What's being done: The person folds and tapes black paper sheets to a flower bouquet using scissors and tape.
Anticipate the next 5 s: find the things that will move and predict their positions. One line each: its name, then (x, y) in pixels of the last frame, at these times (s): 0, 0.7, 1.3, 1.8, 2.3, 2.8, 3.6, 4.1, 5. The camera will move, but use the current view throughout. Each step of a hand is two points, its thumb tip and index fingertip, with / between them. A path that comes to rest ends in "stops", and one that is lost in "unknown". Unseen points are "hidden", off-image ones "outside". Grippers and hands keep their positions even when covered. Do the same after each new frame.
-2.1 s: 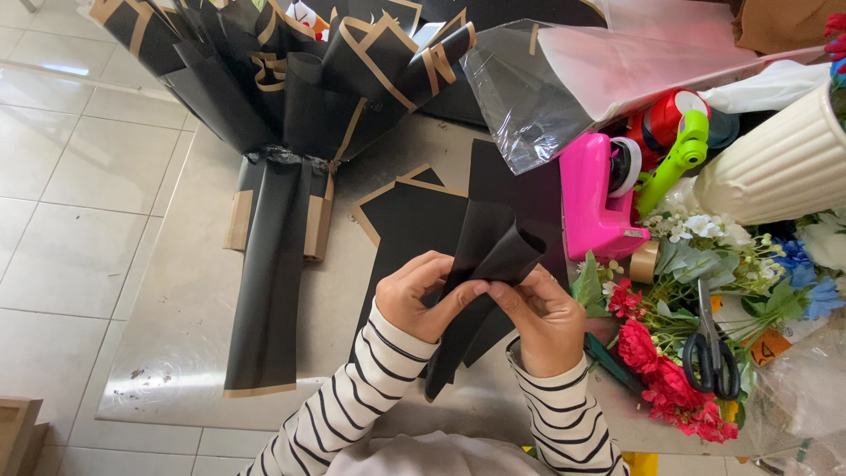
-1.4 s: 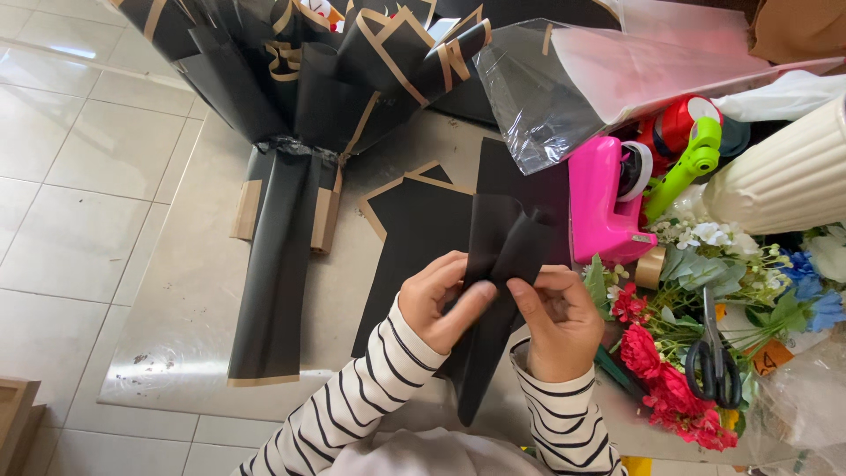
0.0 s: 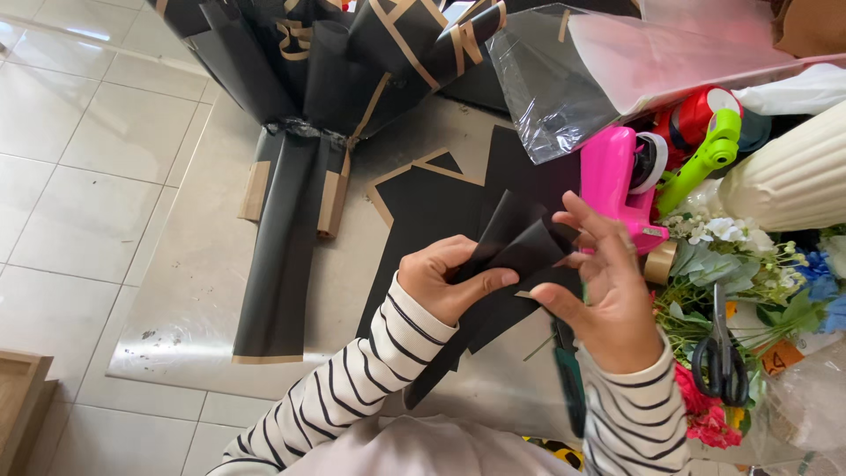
pleated black paper sheet with gold edge: (482, 297) (485, 312) (494, 313) (493, 319) (488, 320) (519, 284) (587, 232) (548, 283) (555, 225)
left hand: (513, 274)/(499, 277) (523, 284)/(517, 276) (529, 282)/(526, 272) (521, 282)/(524, 266) (514, 282)/(517, 270) (493, 311)/(491, 306) (447, 319)/(408, 218) (449, 247)/(431, 184) (482, 294)/(505, 280)
right hand: (537, 280)/(565, 211) (549, 248)/(551, 201) (517, 220)/(542, 213) (506, 212)/(545, 222) (508, 202)/(544, 227) (585, 157)/(630, 217) (739, 104)/(746, 171) (677, 150)/(701, 199) (658, 246)/(679, 232)

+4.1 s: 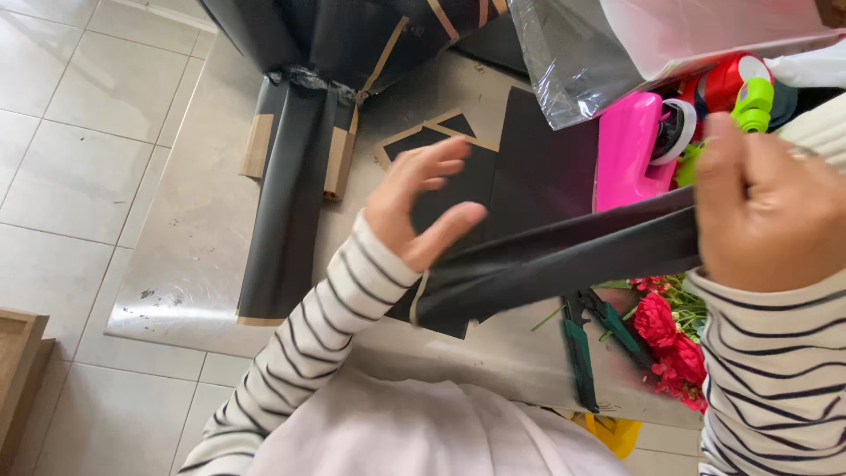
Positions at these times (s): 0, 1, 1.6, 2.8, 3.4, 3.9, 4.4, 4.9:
pleated black paper sheet with gold edge: (575, 258) (597, 194) (470, 191) (431, 161) (436, 162) (415, 153) (341, 159) (370, 149)
piece of clear tape: hidden hidden hidden hidden hidden (670, 230) (623, 239) (538, 250)
left hand: (474, 216)/(456, 147) (514, 266)/(533, 252) (541, 288)/(521, 290) (511, 268)/(446, 274) (513, 273)/(470, 279) (514, 262)/(450, 272) (511, 232)/(466, 263) (520, 225)/(488, 258)
right hand: (735, 117)/(752, 172) (718, 219)/(740, 204) (544, 321)/(570, 308) (692, 187)/(695, 181) (685, 196)/(717, 180) (676, 230)/(674, 232) (621, 242)/(618, 239) (536, 264)/(582, 206)

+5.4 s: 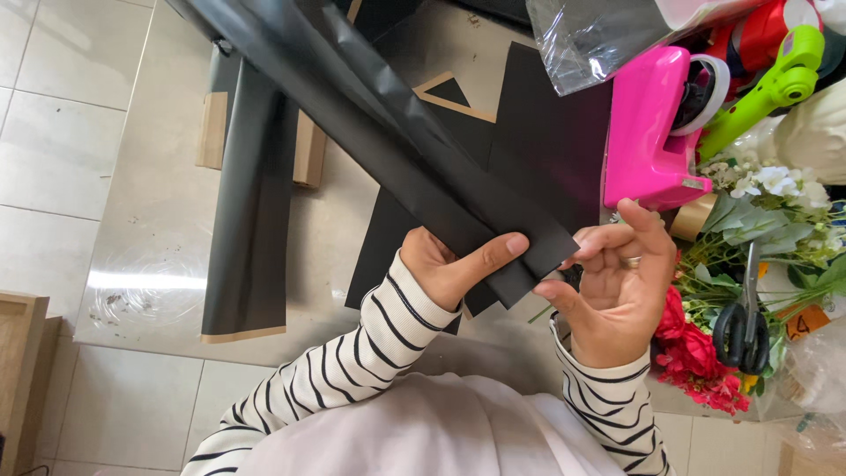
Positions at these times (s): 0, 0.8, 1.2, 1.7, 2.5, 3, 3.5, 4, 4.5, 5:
pleated black paper sheet with gold edge: (390, 145) (244, 185) (245, 164) (252, 145) (255, 154) (234, 162) (245, 147) (239, 164) (370, 154) (508, 251)
piece of clear tape: (550, 278) (521, 258) (508, 249) (499, 242) (503, 249) (509, 256) (515, 264) (518, 280) (522, 295) (532, 400)
piece of clear tape: hidden hidden hidden hidden (599, 230) (504, 259) (517, 251) (526, 267) (535, 283) (549, 399)
left hand: (520, 240)/(515, 240) (515, 250)/(514, 251) (493, 240)/(470, 205) (482, 213)/(470, 225) (482, 234)/(453, 201) (500, 235)/(475, 205) (501, 236)/(477, 203) (501, 233)/(501, 238) (511, 248)/(508, 230) (552, 363)/(531, 362)
right hand: (540, 288)/(627, 209) (527, 266)/(579, 201) (535, 247)/(561, 203) (697, 169)/(696, 180) (594, 226)/(598, 224) (500, 250)/(513, 251) (543, 274)/(539, 234) (513, 257)/(584, 158) (525, 293)/(560, 234) (546, 420)/(605, 371)

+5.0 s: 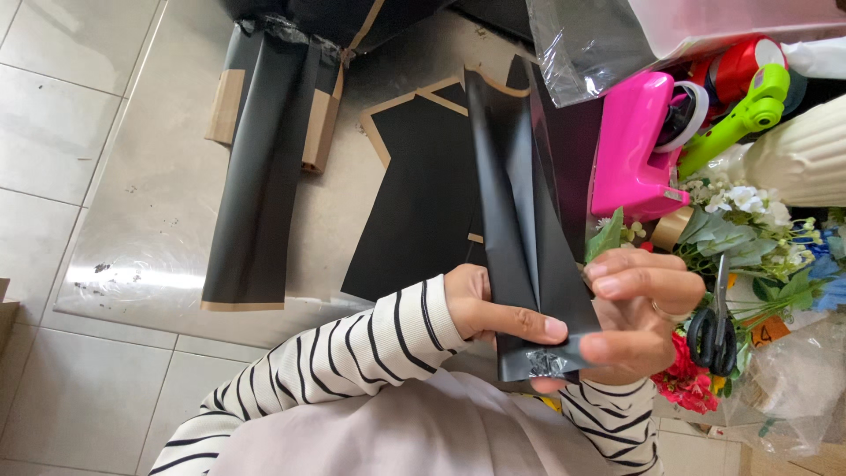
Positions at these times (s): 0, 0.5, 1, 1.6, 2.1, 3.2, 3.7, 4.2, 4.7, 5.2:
pleated black paper sheet with gold edge: (522, 225) (574, 264) (440, 393) (247, 235) (328, 93) (369, 221) (375, 221) (373, 218) (369, 211) (376, 216)
bouquet wrapped in black and gold paper: (301, 19) (301, 19) (301, 19) outside (377, 49) stops
piece of clear tape: (539, 364) (601, 373) outside (178, 63) outside hidden hidden hidden hidden hidden
piece of clear tape: (555, 362) (609, 365) outside (377, 116) outside hidden hidden hidden hidden hidden
left hand: (558, 331)/(536, 333) (544, 288)/(521, 318) outside/(459, 423) (180, 69)/(191, 83) (317, 9)/(339, 28) (337, 101)/(351, 118) (343, 105)/(358, 122) (341, 103)/(356, 116) (343, 92)/(345, 106) (356, 98)/(350, 106)
right hand: (554, 379)/(612, 331) (629, 394)/(609, 384) (538, 394)/(512, 260) (380, 142)/(382, 82) (442, 74)/(478, 45) (379, 110)/(395, 122) (383, 104)/(396, 119) (383, 104)/(393, 116) (384, 98)/(393, 100) (402, 96)/(428, 85)

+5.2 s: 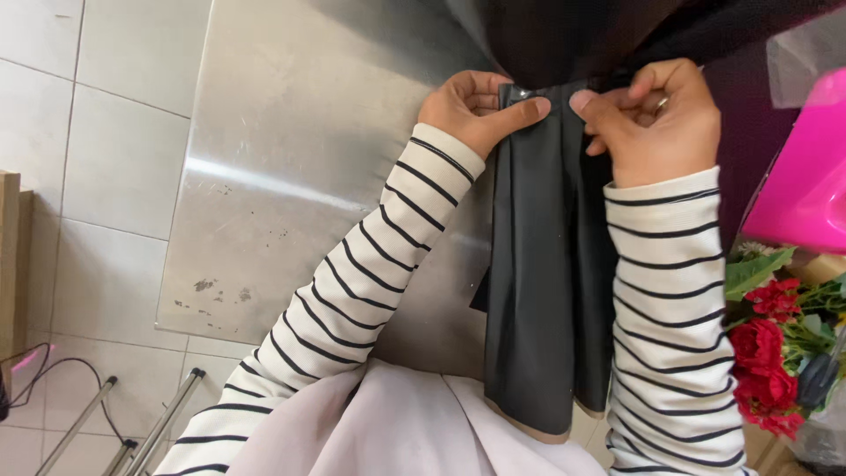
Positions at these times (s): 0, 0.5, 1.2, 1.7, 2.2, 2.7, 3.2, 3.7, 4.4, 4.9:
pleated black paper sheet with gold edge: (533, 264) (495, 254) (447, 235) (462, 238) (519, 247) (542, 249) (541, 250) (540, 248) (550, 256) (533, 254)
piece of clear tape: hidden hidden hidden (747, 244) (543, 99) (537, 87) (559, 86) (561, 86) (550, 85) (563, 71)
left hand: (540, 105)/(509, 96) (525, 104)/(494, 92) (497, 88)/(479, 84) (505, 83)/(476, 80) (529, 100)/(498, 87) (536, 95)/(506, 86) (537, 86)/(502, 86) (533, 88)/(502, 89) (526, 86)/(500, 93) (509, 83)/(500, 89)
right hand: (592, 96)/(649, 99) outside outside (760, 233)/(751, 247) (572, 96)/(581, 99) (547, 76)/(580, 82) (585, 71)/(591, 67) (592, 72)/(645, 66) (578, 69)/(668, 65) (746, 108)/(777, 111)

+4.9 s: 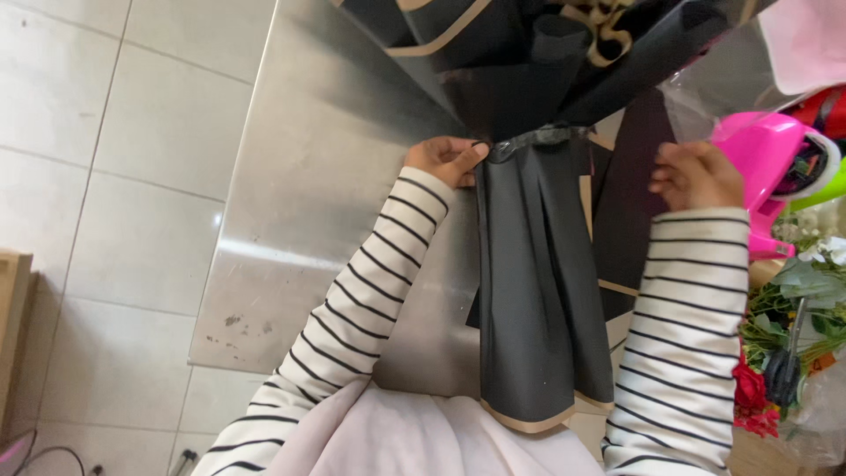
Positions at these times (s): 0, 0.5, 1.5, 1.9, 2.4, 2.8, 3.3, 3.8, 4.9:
pleated black paper sheet with gold edge: (522, 284) (474, 280) (455, 262) (522, 280) (522, 280) (522, 280) (522, 280) (511, 273) (658, 367)
bouquet wrapped in black and gold paper: (535, 79) (535, 79) (535, 79) (535, 79) (535, 79) (535, 79) (535, 79) (524, 80) (584, 66)
piece of clear tape: hidden hidden (694, 261) (545, 242) (497, 146) (485, 147) (483, 138) (492, 141) hidden
left hand: (486, 144)/(479, 149) (472, 146)/(465, 150) (454, 139)/(451, 137) (511, 196)/(501, 161) (488, 145)/(483, 148) (477, 141)/(473, 145) (474, 134)/(472, 137) (471, 136)/(469, 138) (583, 116)/(538, 78)
right hand: (672, 152)/(695, 153) (762, 220)/(776, 242) (710, 258)/(707, 265) (583, 235)/(586, 232) (496, 154)/(520, 149) (494, 147)/(532, 143) (494, 136)/(533, 139) (560, 127)/(568, 127) (731, 164)/(776, 107)

